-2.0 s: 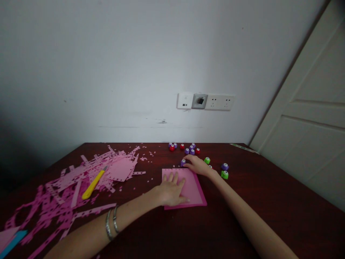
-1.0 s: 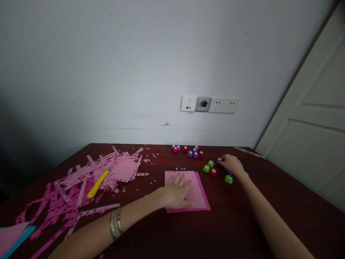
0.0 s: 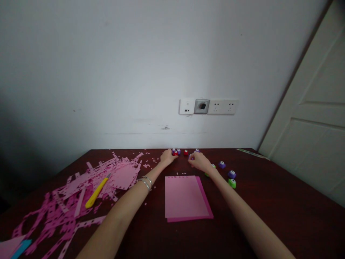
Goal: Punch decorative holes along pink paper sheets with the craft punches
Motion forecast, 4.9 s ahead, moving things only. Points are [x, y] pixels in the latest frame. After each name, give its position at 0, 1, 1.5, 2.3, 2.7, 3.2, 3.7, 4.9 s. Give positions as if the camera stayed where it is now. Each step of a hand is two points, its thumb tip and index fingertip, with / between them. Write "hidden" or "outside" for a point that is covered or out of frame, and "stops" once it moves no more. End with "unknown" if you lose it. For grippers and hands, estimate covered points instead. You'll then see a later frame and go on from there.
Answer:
red craft punch: [175, 153] [180, 158] [183, 159] [184, 169] stops
left hand: [178, 157]/[172, 155] [178, 161]/[181, 160] [181, 160]/[183, 159] [185, 172]/[186, 170] [186, 174]/[186, 171] [179, 178]/[176, 171] [173, 186]/[171, 176] [171, 176]/[166, 178]
right hand: [191, 161]/[190, 164] [187, 157]/[185, 156] [184, 161]/[182, 158] [185, 172]/[186, 169] [186, 174]/[186, 170] [194, 175]/[194, 172] [193, 179]/[193, 176] [193, 173]/[191, 175]

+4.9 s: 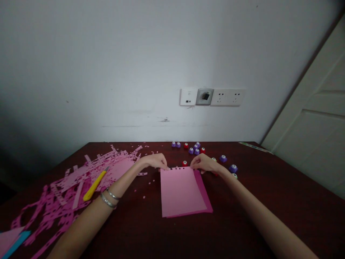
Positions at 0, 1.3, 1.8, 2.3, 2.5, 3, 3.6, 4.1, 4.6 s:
light pink paper sheet: [181, 190] [177, 186] [177, 183] stops
left hand: [170, 170]/[164, 172] [168, 169]/[162, 170] [168, 165]/[162, 167] [168, 165]/[161, 167] [168, 165]/[161, 167] [168, 157]/[165, 159] [181, 159]/[177, 163] [181, 162]/[177, 168] [182, 160]/[178, 166]
right hand: [192, 168]/[191, 169] [191, 168]/[190, 167] [190, 165]/[190, 164] [190, 164]/[190, 164] [189, 164]/[189, 164] [190, 162]/[191, 162] [183, 157]/[190, 166] [182, 156]/[185, 163] [183, 156]/[189, 163]

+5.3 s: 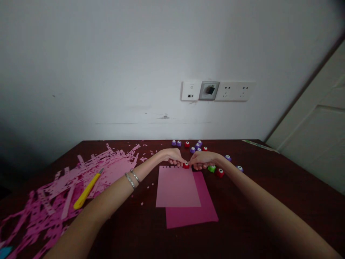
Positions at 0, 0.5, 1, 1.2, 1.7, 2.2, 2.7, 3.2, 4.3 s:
light pink paper sheet: [177, 186] [177, 186] [177, 186] [177, 186] [175, 185] [180, 188] [188, 189] stops
left hand: [190, 165]/[183, 167] [189, 165]/[183, 168] [187, 165]/[184, 168] [187, 165]/[183, 168] [184, 168]/[179, 167] [190, 236]/[186, 183] [187, 225]/[190, 188] [189, 224]/[191, 189] [209, 215]/[205, 186]
right hand: [187, 165]/[193, 169] [188, 166]/[192, 166] [187, 167]/[190, 166] [189, 167]/[192, 167] [188, 163]/[190, 162] [189, 167]/[185, 163] [194, 167]/[191, 164] stops

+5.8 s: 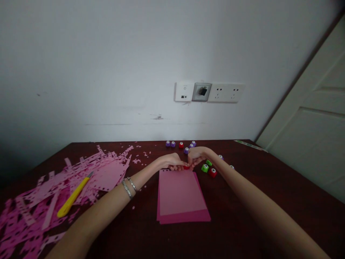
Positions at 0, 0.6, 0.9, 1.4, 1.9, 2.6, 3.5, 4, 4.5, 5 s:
red craft punch: [187, 167] [186, 165] [186, 165] [186, 165] [187, 163] [195, 159] stops
left hand: [192, 166]/[183, 170] [182, 171]/[181, 169] [196, 200]/[191, 180] [196, 201]/[192, 180] unknown
right hand: [189, 167]/[189, 166] [188, 169]/[184, 163] [189, 169]/[185, 165] [189, 168]/[185, 165] [189, 166]/[186, 164] [196, 163]/[194, 159] [197, 164]/[194, 160] [200, 176]/[197, 164] [201, 184]/[199, 170] [197, 150]/[194, 148]

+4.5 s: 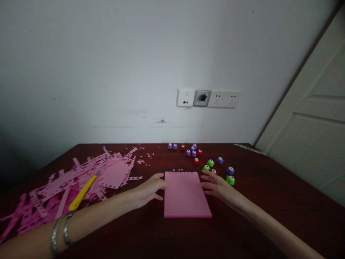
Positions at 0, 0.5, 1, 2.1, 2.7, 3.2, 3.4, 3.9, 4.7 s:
light pink paper sheet: [185, 192] [185, 193] [185, 193] [185, 193] [185, 193] [185, 193] [185, 192] [183, 192] [171, 191]
purple craft punch: [188, 153] [188, 153] [189, 152] [182, 165] stops
left hand: [168, 187]/[169, 176] [170, 151]/[172, 151] [186, 154]/[188, 153] [181, 169]/[180, 167] [175, 175]/[174, 169] [173, 183]/[172, 174] [173, 183]/[172, 174] [168, 174]/[169, 174] [161, 172]/[161, 173]
right hand: [202, 183]/[200, 170] [198, 152]/[195, 150] [190, 154]/[191, 153] [185, 167]/[184, 167] [194, 168]/[192, 166] [195, 181]/[192, 172] [195, 181]/[192, 172] [194, 174]/[193, 171] [195, 171]/[194, 171]

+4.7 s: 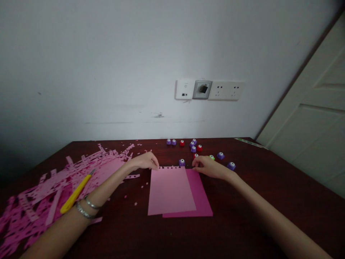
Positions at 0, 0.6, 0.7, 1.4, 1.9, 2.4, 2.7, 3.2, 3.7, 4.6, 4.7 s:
purple craft punch: [182, 163] [182, 163] [182, 163] [182, 163] [182, 163] [182, 163] [182, 164] [182, 163] [182, 163] [202, 151] [208, 150]
left hand: [159, 170]/[159, 170] [158, 170]/[159, 170] [158, 170]/[158, 170] [159, 167]/[159, 166] [166, 152]/[163, 156] [184, 156]/[175, 161] [185, 163]/[177, 165] [185, 162]/[177, 164] [192, 208]/[185, 179] [192, 213]/[184, 181] [192, 214]/[185, 182]
right hand: [195, 168]/[194, 168] [194, 168]/[193, 169] [195, 169]/[193, 169] [195, 168]/[193, 169] [186, 155]/[194, 162] [180, 162]/[189, 164] [181, 164]/[188, 164] [182, 163]/[187, 163] [185, 164]/[183, 157] [203, 154]/[201, 151] [209, 152]/[208, 150]

